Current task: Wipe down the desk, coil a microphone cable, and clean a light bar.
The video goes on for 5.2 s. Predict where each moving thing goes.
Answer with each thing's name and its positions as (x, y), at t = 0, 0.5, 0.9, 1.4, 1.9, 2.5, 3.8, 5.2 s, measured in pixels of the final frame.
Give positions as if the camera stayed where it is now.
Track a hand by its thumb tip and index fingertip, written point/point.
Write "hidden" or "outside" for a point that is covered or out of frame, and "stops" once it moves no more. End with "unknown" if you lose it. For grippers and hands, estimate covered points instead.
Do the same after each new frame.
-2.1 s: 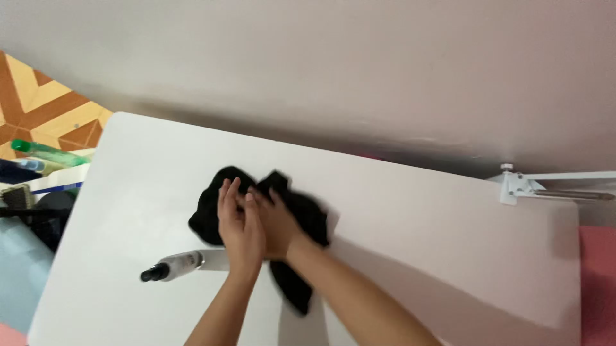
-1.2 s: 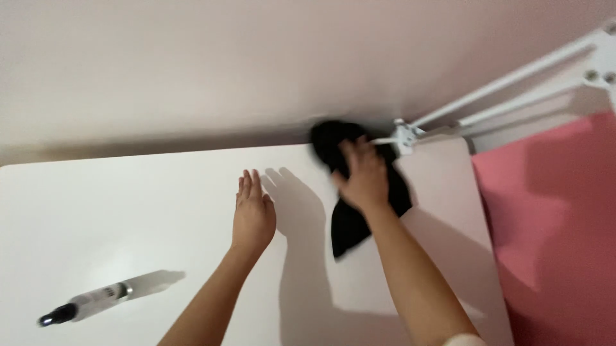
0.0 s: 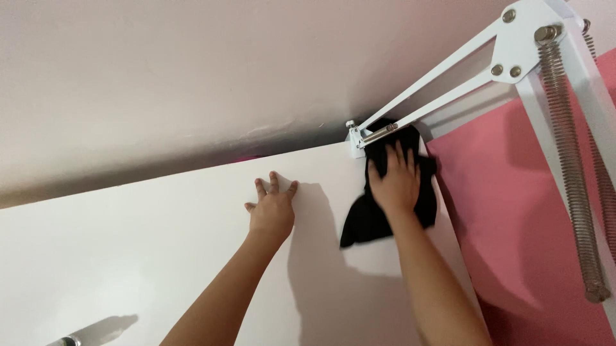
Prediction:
black cloth: (393, 187) (403, 178) (396, 233) (420, 235) (450, 325) outside outside outside
clear spray bottle with black nozzle: (65, 342) (65, 342) (65, 342) (65, 342) (65, 342) (65, 342) (65, 342) (37, 345)
left hand: (280, 205)/(296, 182) (302, 209)/(323, 181) (299, 208)/(323, 177) (299, 206)/(324, 178) (307, 215)/(325, 185) (318, 238)/(327, 213) (302, 306)/(313, 275) outside
right hand: (370, 164)/(389, 145) (384, 156)/(410, 135) (374, 214)/(396, 192) (402, 210)/(435, 194) (435, 298)/(470, 289) outside/(278, 332) (420, 320)/(465, 321) outside

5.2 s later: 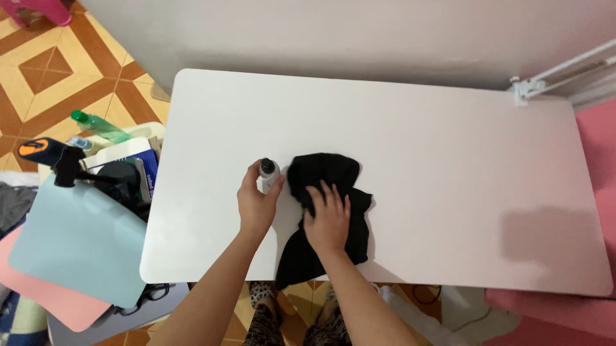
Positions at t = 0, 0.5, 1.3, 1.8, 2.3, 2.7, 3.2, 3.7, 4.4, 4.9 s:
black cloth: (325, 211) (336, 194) (261, 255) (147, 226) (170, 180) (122, 210) (117, 215) (112, 207) (162, 150) (259, 98)
clear spray bottle with black nozzle: (269, 175) (238, 190) (109, 299) (99, 295) (97, 284) (99, 276) (110, 270) (110, 258) (121, 184) (158, 156)
left hand: (283, 176)/(265, 161) (254, 193)/(236, 182) (125, 292)/(104, 294) (114, 290)/(90, 296) (100, 277)/(88, 281) (99, 278)/(80, 277) (101, 279)/(84, 271) (104, 264)/(86, 248) (117, 166)/(105, 172) (163, 142)/(142, 138)
right hand: (307, 212)/(310, 187) (310, 204)/(335, 168) (242, 295)/(246, 259) (124, 266)/(120, 222) (158, 206)/(149, 175) (112, 235)/(94, 211) (126, 239)/(92, 218) (116, 235)/(84, 214) (159, 185)/(131, 156) (236, 114)/(243, 81)

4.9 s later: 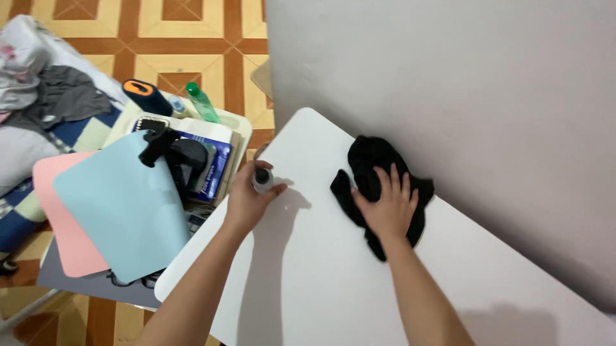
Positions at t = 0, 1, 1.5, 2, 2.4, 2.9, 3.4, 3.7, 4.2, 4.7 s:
black cloth: (383, 192) outside outside outside outside outside outside outside outside outside
left hand: (284, 187)/(268, 171) (242, 303)/(235, 264) (260, 319)/(267, 284) (337, 341)/(342, 301) (380, 330)/(387, 305) (405, 333)/(411, 295) (404, 336)/(413, 298) (418, 332)/(417, 299) (477, 318)/(477, 286) (478, 307)/(491, 284)
right hand: (354, 192)/(378, 167) (283, 342)/(314, 311) outside outside outside outside outside outside outside/(403, 313) (517, 344)/(551, 340)

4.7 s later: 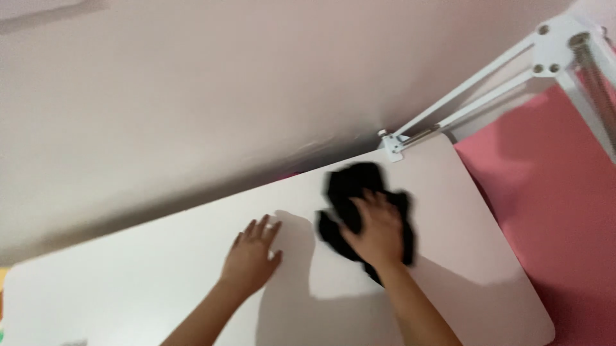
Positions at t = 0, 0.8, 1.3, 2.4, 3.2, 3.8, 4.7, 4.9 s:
black cloth: (366, 216) (526, 263) outside outside stops
left hand: (279, 251)/(275, 220) (385, 270)/(387, 235) (472, 328)/(451, 282) outside outside outside outside outside
right hand: (343, 228)/(356, 197) (468, 252)/(495, 237) (384, 319)/(413, 298) outside outside unknown

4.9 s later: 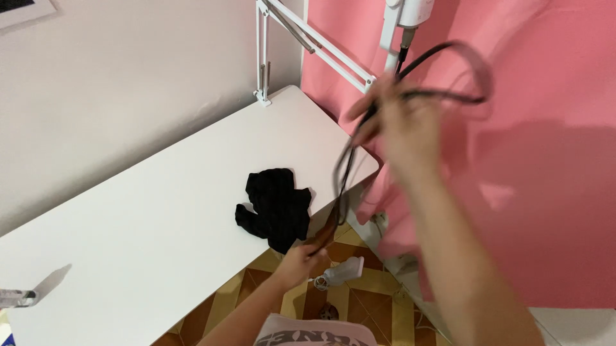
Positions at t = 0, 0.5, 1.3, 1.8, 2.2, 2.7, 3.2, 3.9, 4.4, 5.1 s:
black microphone cable: (371, 115) (333, 190) (353, 126) (344, 156) (319, 122) (260, 125) (263, 233) (242, 185) (250, 180) (252, 210)
left hand: (328, 256)/(322, 250) (318, 169)/(317, 183) (297, 196)/(298, 206) (331, 136)/(321, 158) (293, 156)/(297, 173) (200, 136)/(233, 132) (232, 168)/(245, 154) (218, 167)/(230, 143) (197, 173)/(252, 173) (214, 184)/(273, 202)
right hand: (379, 84)/(357, 114) (330, 206)/(344, 207) (410, 111)/(413, 112) (331, 188)/(353, 188) (353, 123)/(345, 120) (325, 184)/(319, 184) (253, 255)/(269, 255) (270, 278)/(274, 274) (277, 195)/(280, 208) (272, 172)/(271, 156)

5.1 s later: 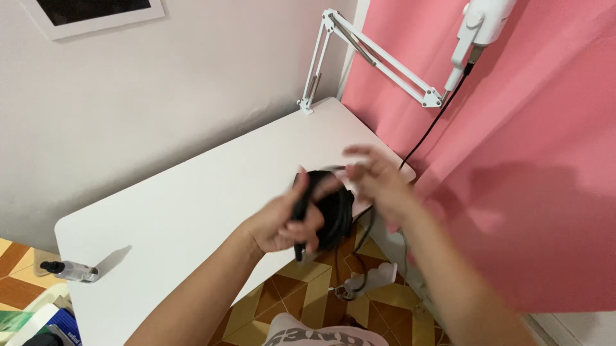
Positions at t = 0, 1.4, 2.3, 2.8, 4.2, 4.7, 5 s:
black microphone cable: (318, 207) (303, 156) (354, 183) (396, 207) (398, 185) (389, 190) (386, 185)
left hand: (305, 176)/(351, 196) (314, 120)/(337, 112) (348, 154)/(356, 140) (389, 197)/(375, 212) (394, 160)/(394, 174) (379, 180)/(373, 177) (377, 181)/(369, 173)
right hand: (343, 171)/(340, 158) (385, 250)/(392, 248) (382, 203)/(383, 215) (416, 205)/(394, 194) (404, 182)/(400, 193) (398, 179)/(400, 182) (394, 181)/(400, 178)

